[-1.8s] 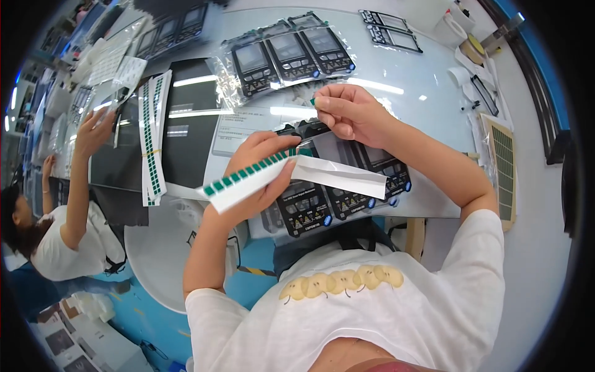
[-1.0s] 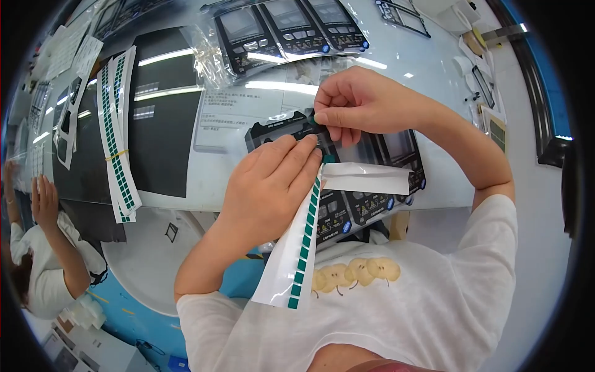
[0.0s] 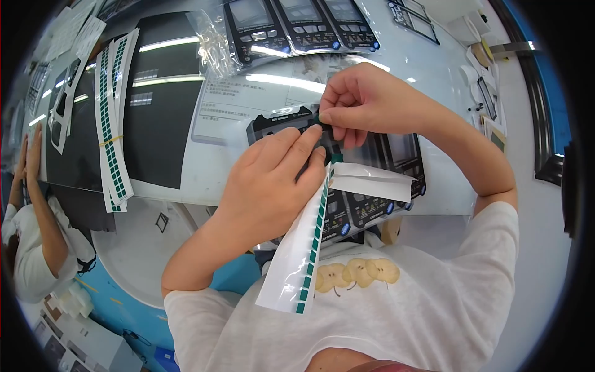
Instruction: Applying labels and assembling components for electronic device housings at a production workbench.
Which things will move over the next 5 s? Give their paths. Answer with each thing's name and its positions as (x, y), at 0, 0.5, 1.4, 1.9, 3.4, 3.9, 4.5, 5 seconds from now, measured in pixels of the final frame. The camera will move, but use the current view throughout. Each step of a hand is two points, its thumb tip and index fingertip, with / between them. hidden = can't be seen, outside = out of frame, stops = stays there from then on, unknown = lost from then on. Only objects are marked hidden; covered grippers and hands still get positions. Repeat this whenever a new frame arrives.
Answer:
white backing strip with green stickers: (319, 195) (320, 195) (304, 187) (331, 156) (351, 132) (355, 135) (352, 137) (348, 137)
stack of tan label sheets with plastic bag: (497, 139) (497, 139) (497, 139) (497, 139) (492, 167) (488, 171) (492, 167) (492, 167)
left hand: (312, 177)/(317, 153) (312, 181)/(319, 155) (300, 176)/(313, 153) (332, 153)/(347, 113) (352, 123)/(363, 116) (356, 125)/(367, 118) (353, 129)/(367, 123) (348, 130)/(360, 120)
right hand: (322, 118)/(329, 122) (324, 129)/(336, 125) (379, 102)/(374, 92) (400, 150)/(392, 125) (497, 202)/(494, 196) (487, 210)/(483, 205) (496, 202)/(492, 196) (498, 201)/(492, 193)

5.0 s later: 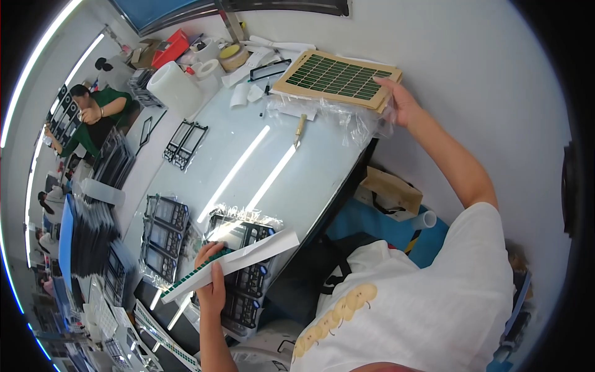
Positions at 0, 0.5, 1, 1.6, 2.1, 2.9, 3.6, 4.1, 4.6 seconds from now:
right hand: (374, 78)/(369, 81) (368, 94)/(361, 92) (368, 104)/(364, 94) unknown

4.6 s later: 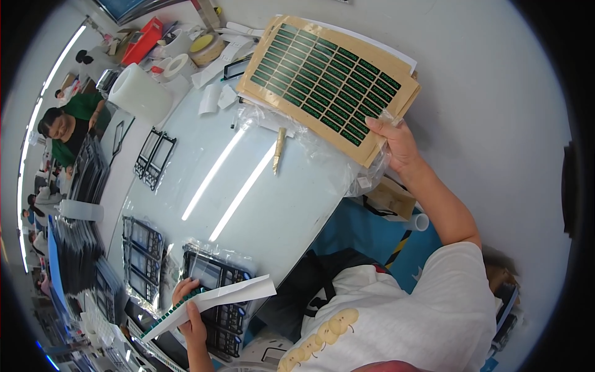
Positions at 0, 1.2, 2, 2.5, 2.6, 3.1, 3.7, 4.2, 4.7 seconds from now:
left hand: (191, 301)/(195, 285) (197, 297)/(198, 282) (209, 293)/(200, 278) (210, 297)/(202, 281) (209, 297)/(203, 280) (208, 299)/(201, 283) (209, 301)/(205, 282) (204, 301)/(202, 283) (204, 298)/(200, 280)
right hand: (368, 120)/(365, 100) (338, 166)/(324, 146) (211, 268)/(202, 267) (223, 270)/(216, 268) (226, 268)/(217, 267) (222, 270)/(209, 267) (233, 246)/(209, 250) (417, 112)/(423, 135) (392, 97)/(384, 102)

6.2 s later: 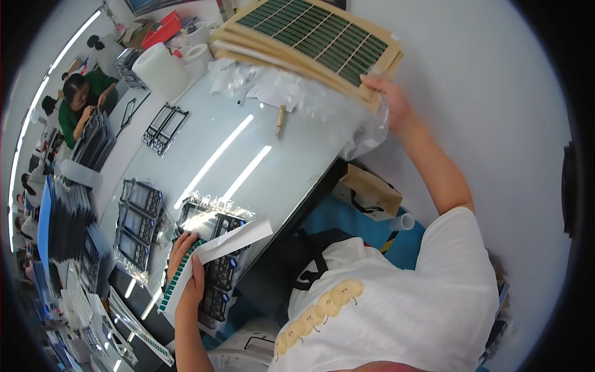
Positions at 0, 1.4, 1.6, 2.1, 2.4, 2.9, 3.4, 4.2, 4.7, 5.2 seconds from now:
white backing strip with green stickers: (195, 253) (165, 255) (165, 235) (160, 248) (151, 239) (171, 254) (195, 268) (197, 265) stops
stack of tan label sheets with plastic bag: (311, 42) (336, 93) (355, 112) (393, 176) (365, 192) (309, 191) hidden hidden hidden hidden
left hand: (194, 256)/(194, 238) (157, 253)/(153, 246) (152, 243)/(147, 240) (154, 245)/(157, 231) (144, 237)/(147, 224) (171, 258)/(168, 242) (196, 264)/(200, 251) stops
right hand: (365, 76)/(355, 71) (391, 152)/(384, 133) (400, 161)/(389, 144) (432, 211)/(421, 199) (399, 218)/(391, 208) (303, 168)/(297, 169) (183, 220)/(179, 224) (230, 232)/(226, 234) (230, 255)/(227, 256) (251, 263)/(247, 262)

